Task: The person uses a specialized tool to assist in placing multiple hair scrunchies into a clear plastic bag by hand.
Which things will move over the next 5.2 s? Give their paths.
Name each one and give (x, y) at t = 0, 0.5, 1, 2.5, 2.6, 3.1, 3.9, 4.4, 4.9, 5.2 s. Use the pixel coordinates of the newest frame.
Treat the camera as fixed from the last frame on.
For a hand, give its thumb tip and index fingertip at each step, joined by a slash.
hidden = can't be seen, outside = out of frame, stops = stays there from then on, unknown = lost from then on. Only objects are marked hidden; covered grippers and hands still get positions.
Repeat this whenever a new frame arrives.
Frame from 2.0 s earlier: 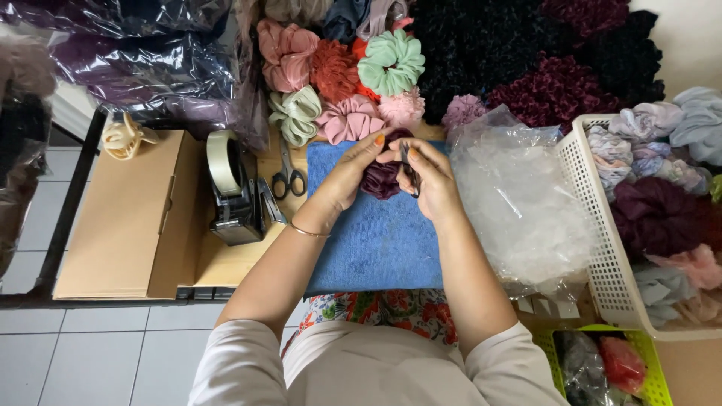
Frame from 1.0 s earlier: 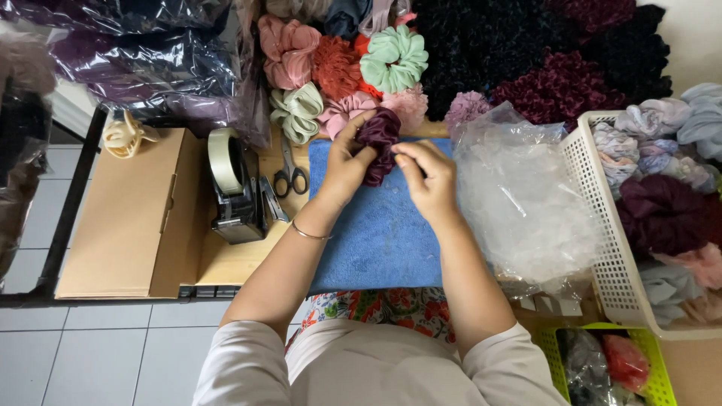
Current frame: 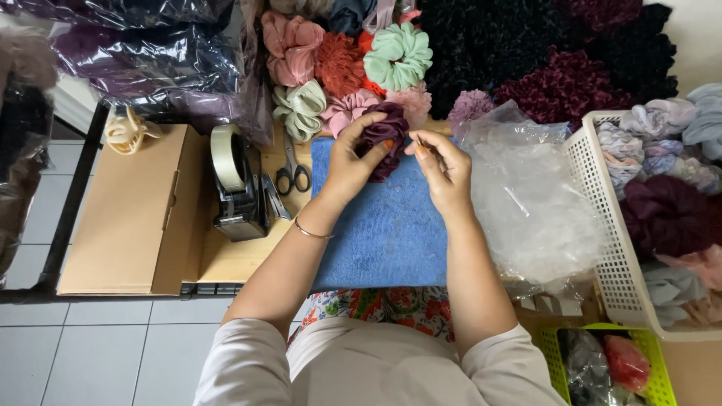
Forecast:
dark purple satin scrunchie: (386, 138) (391, 145) (389, 144) (390, 148) (392, 150) (401, 158) (388, 152) (388, 143) (396, 145) (395, 146)
black thread snips: (433, 156) (422, 155) (429, 161) (448, 158) (439, 161) (441, 153) hidden hidden (439, 157) (427, 161)
left hand: (393, 145)/(386, 113) (395, 160)/(398, 114) (390, 155)/(389, 116) (392, 152)/(388, 118) (397, 156)/(393, 120) (405, 173)/(412, 131) (386, 154)/(385, 119) (388, 153)/(379, 111) (393, 159)/(393, 154) (390, 161)/(390, 151)
right hand: (419, 147)/(411, 135) (408, 152)/(400, 135) (409, 150)/(401, 144) (418, 146)/(425, 135) (410, 147)/(410, 135) (414, 148)/(425, 131) (427, 148)/(416, 118) (420, 147)/(412, 142) (427, 144)/(420, 128) (414, 150)/(408, 135)

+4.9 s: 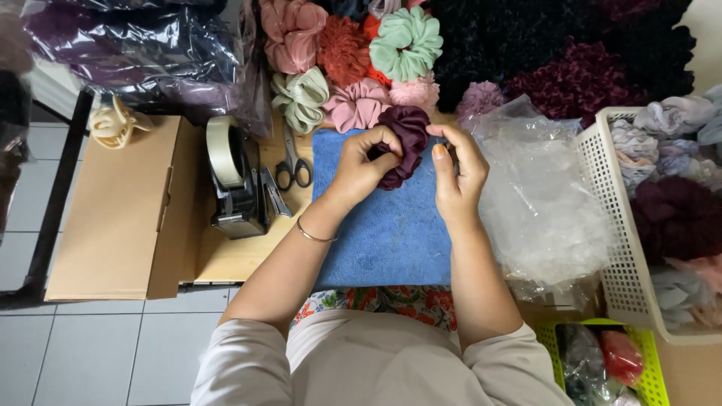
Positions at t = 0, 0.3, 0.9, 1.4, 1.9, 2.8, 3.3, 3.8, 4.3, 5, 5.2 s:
black thread snips: (452, 157) (440, 162) (431, 163) (447, 164) (437, 164) (436, 163) (436, 161) (447, 151) (432, 168) (440, 160) (432, 162)
left hand: (401, 156)/(401, 152) (397, 159)/(398, 148) (394, 154)/(397, 143) (397, 146)/(395, 120) (394, 145)/(400, 122) (398, 150)/(408, 134) (399, 146)/(398, 149) (396, 146)/(386, 133) (386, 127)/(399, 122) (397, 149)/(395, 128) (397, 148)/(392, 125)
right hand: (440, 143)/(432, 126) (426, 150)/(420, 133) (415, 153)/(409, 140) (431, 147)/(422, 136) (418, 149)/(414, 136) (418, 146)/(414, 132) (420, 143)/(416, 133) (436, 143)/(425, 130) (412, 157)/(401, 147) (420, 148)/(416, 133) (415, 148)/(410, 137)

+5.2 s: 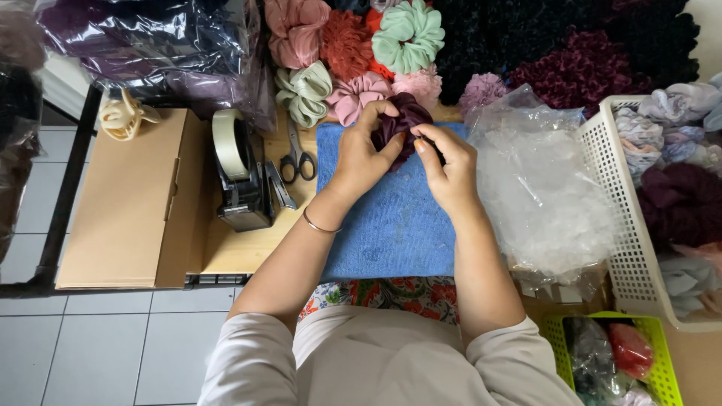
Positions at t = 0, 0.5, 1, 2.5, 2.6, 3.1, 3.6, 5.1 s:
black thread snips: (434, 151) (449, 141) (442, 155) (442, 151) (453, 152) (445, 158) (448, 154) hidden
left hand: (399, 139)/(395, 115) (405, 140)/(403, 109) (398, 130)/(396, 104) (398, 131)/(392, 124) (401, 136)/(396, 123) (404, 141)/(401, 123) (403, 146)/(405, 104) (379, 116)/(383, 108)
right hand: (418, 137)/(412, 126) (436, 130)/(431, 114) (418, 141)/(409, 129) (425, 146)/(414, 133) (436, 142)/(425, 128) (425, 137)/(416, 136) (428, 144)/(421, 129) (450, 126)/(449, 112)

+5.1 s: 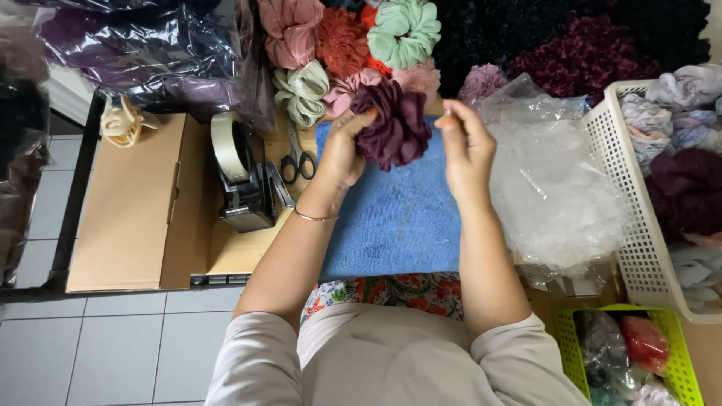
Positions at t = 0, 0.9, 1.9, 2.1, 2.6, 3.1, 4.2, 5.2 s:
dark purple satin scrunchie: (391, 124) (412, 132) (406, 139) (415, 141) (450, 299) (539, 322) (611, 147) outside
clear plastic bag: hidden hidden hidden hidden hidden (549, 175) (537, 187) (621, 176)
left hand: (376, 112)/(380, 104) (380, 104)/(388, 79) (399, 119)/(396, 99) (348, 103)/(392, 93) (446, 130)/(454, 126) (535, 131)/(522, 144) (533, 170)/(529, 170) (565, 188)/(580, 184)
right hand: (448, 119)/(446, 105) (417, 129)/(436, 94) (399, 146)/(439, 94) (410, 139)/(427, 109) (453, 302)/(446, 266) (532, 319)/(542, 289) (612, 133)/(608, 129) outside

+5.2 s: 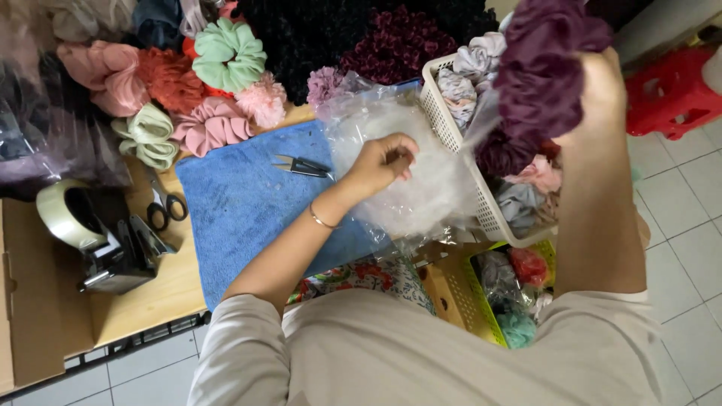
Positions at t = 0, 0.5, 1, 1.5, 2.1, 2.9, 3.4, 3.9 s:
dark purple satin scrunchie: (547, 65) (406, 57) (373, 87) (293, 260) (268, 244) stops
clear plastic bag: (434, 141) (323, 131) (243, 165) (222, 216) (259, 217) (226, 242) (248, 238) (252, 210)
left hand: (407, 159)/(417, 153) (292, 186)/(299, 170) (210, 216)/(207, 209) (214, 218)/(226, 227) (249, 216)/(253, 230) (180, 228)/(185, 241) (181, 184)/(186, 149) (250, 260)/(270, 221)
right hand: (552, 45)/(545, 33) (423, 29)/(417, 28) (392, 92)/(388, 35) (292, 242)/(248, 213) (275, 213)/(269, 222) (281, 222)/(258, 218) (294, 227)/(281, 232) (297, 223)/(291, 221)

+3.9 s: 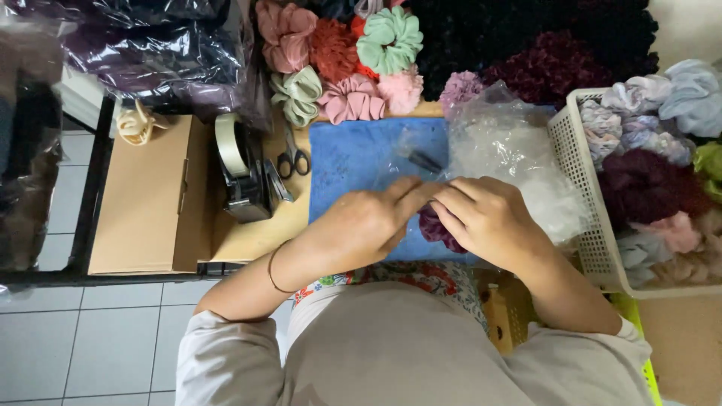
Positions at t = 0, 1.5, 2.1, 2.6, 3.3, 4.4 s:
dark purple satin scrunchie: (441, 226) (465, 199) (443, 193) (435, 203) (395, 175) (397, 160)
clear plastic bag: (408, 175) (390, 238) (375, 219) (393, 180) (363, 143) (389, 157)
left hand: (399, 218)/(432, 188) (413, 201)/(419, 201) (411, 186)/(425, 183) (430, 185)/(447, 180) (393, 167)/(386, 152) (395, 155)/(387, 136)
right hand: (437, 200)/(433, 195) (451, 185)/(452, 177) (452, 191)/(449, 152) (441, 180)/(441, 137) (426, 171)/(450, 134) (418, 192)/(419, 164)

